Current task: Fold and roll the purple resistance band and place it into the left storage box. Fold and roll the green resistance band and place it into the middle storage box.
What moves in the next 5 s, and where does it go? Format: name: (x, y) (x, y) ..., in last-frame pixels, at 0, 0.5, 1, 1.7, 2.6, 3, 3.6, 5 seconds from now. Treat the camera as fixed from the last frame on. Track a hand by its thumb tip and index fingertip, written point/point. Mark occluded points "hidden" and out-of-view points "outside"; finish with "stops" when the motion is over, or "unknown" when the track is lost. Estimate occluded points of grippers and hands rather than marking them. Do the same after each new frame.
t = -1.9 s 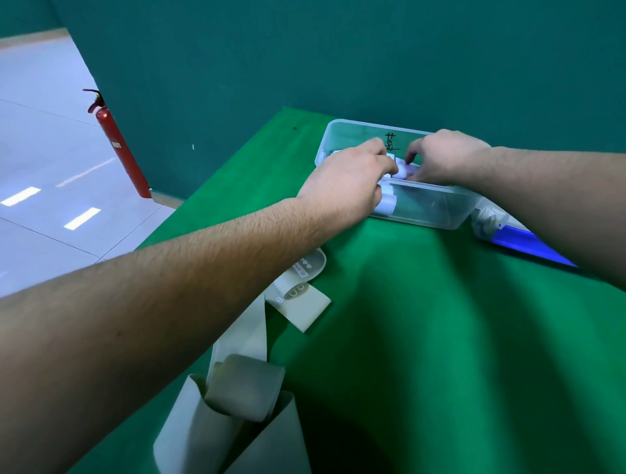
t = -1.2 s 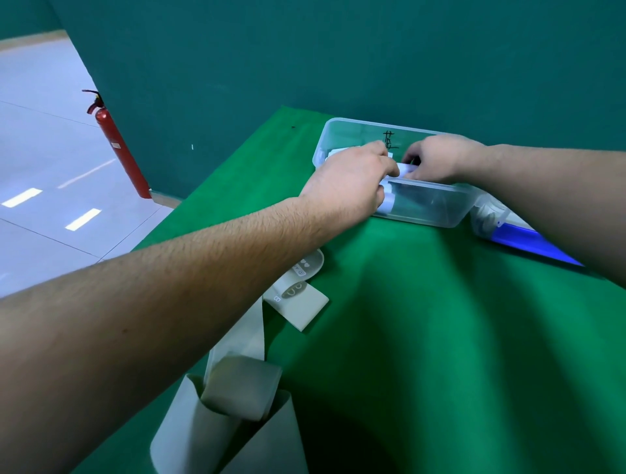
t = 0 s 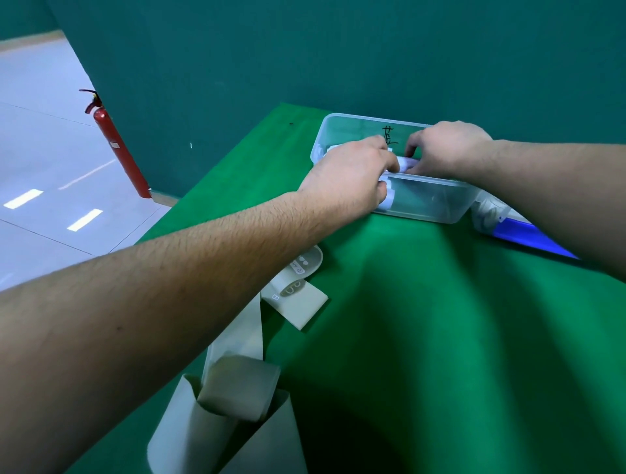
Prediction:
pale green resistance band: (295, 285) (295, 285) (295, 285) (310, 242) (477, 412) (486, 392) (464, 389) (479, 398)
left hand: (384, 172)/(397, 159) (387, 176)/(398, 160) (372, 273)/(374, 247) (313, 303)/(320, 295) (524, 401)/(554, 415) (538, 331)/(571, 344) (495, 394)/(519, 372) outside
right hand: (405, 167)/(409, 156) (410, 163)/(416, 149) (427, 196)/(422, 200) (327, 271)/(334, 233) outside outside outside outside

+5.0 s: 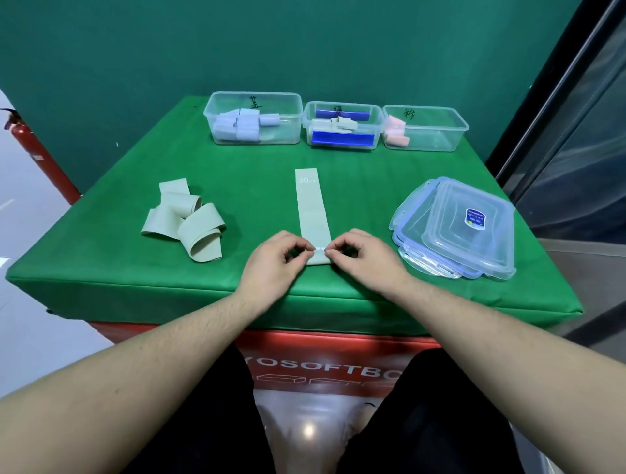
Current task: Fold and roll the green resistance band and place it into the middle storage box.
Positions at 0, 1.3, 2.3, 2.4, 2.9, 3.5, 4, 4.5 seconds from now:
left hand: (311, 254)/(313, 252) (314, 250)/(318, 247) (312, 245)/(314, 239) stops
right hand: (327, 254)/(327, 254) (325, 248)/(321, 247) (327, 246)/(324, 241) (327, 245)/(325, 242) (323, 248)/(321, 237) (324, 247)/(321, 239) stops

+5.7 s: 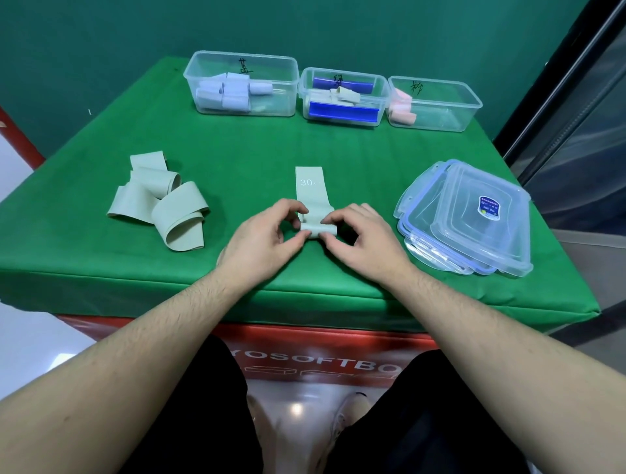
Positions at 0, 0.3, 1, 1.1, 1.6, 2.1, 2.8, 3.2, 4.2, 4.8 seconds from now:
pale green resistance band: (314, 207) (318, 211) (316, 209) (315, 210) (315, 204) (316, 203) (318, 224) (319, 237) (319, 231) (320, 229)
left hand: (307, 235)/(307, 213) (310, 235)/(308, 227) (310, 236)/(304, 225) (310, 234)/(305, 223) (313, 226)/(316, 213) (311, 220)/(316, 204) (312, 243)/(317, 222) (313, 258)/(315, 241) (314, 245)/(317, 222) (315, 238)/(316, 220)
right hand: (323, 234)/(324, 222) (323, 233)/(325, 228) (322, 232)/(318, 222) (325, 229)/(319, 222) (325, 214)/(318, 207) (320, 213)/(320, 206) (326, 243)/(324, 228) (327, 257)/(321, 242) (326, 243)/(320, 227) (327, 242)/(323, 227)

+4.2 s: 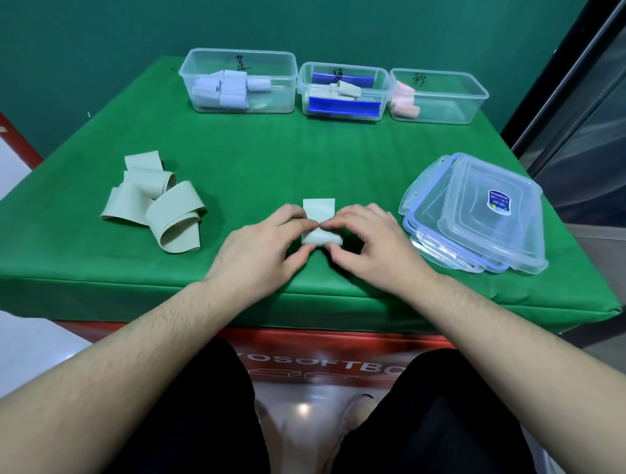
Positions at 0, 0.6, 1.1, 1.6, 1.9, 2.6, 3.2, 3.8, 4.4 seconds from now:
pale green resistance band: (320, 230) (321, 228) (321, 260) (323, 252) (321, 247) (322, 227) (313, 194) (349, 193) (352, 135)
left hand: (315, 245)/(318, 221) (316, 238)/(317, 218) (313, 275)/(315, 252) (316, 264)/(316, 246) (315, 257)/(320, 233) (315, 230)/(316, 208) (323, 186)/(319, 189) (362, 175)/(369, 194) (340, 114)/(359, 143)
right hand: (327, 242)/(321, 226) (328, 241)/(324, 226) (331, 273)/(326, 255) (332, 261)/(329, 244) (331, 261)/(326, 238) (330, 233)/(325, 210) (318, 208)/(325, 183) (322, 224)/(327, 150) (354, 159)/(350, 116)

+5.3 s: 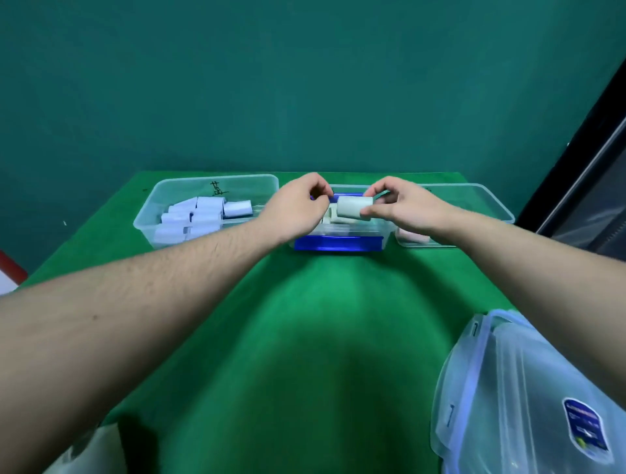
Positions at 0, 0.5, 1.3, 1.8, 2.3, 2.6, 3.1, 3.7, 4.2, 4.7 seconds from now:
pale green resistance band: (354, 207) (368, 207) (362, 214) stops
pale green resistance band: (101, 452) (101, 452) (101, 452) (101, 452) (101, 452) (101, 452) (101, 452) outside outside (300, 422)
pale green resistance band: (42, 429) (42, 429) (42, 429) (42, 429) (42, 429) (42, 429) (42, 429) (42, 429) outside outside
left hand: (323, 194)/(332, 195) (351, 211)/(351, 203) (349, 220)/(341, 217) (348, 218)/(341, 215) (351, 209)/(348, 204) (340, 203)/(344, 203) (263, 354)/(274, 336) outside/(119, 470) outside (230, 440)/(251, 434)
right hand: (362, 214)/(366, 200) (373, 215)/(377, 197) (363, 208)/(373, 211) (357, 203)/(358, 198) (365, 204)/(362, 196) (361, 201)/(359, 201) (274, 340)/(288, 332) outside outside/(236, 441) outside/(311, 434)

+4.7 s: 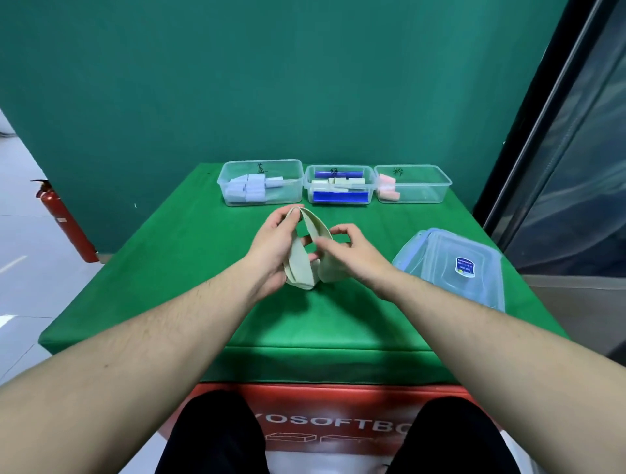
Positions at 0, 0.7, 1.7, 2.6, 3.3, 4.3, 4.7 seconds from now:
pale green resistance band: (321, 246) (341, 265) (333, 282) (335, 269) stops
pale green resistance band: (298, 266) (274, 265) (286, 224) (294, 246) stops
left hand: (301, 212)/(307, 212) (331, 261)/(351, 282) (297, 241)/(297, 251) (336, 318)/(334, 306) (346, 320)/(344, 316) (342, 310)/(341, 308) (340, 312)/(339, 303)
right hand: (314, 239)/(326, 234) (375, 229)/(378, 231) (350, 226)/(341, 216) (343, 284)/(338, 279) (350, 318)/(349, 312) (346, 310)/(343, 305) (348, 304)/(348, 304)

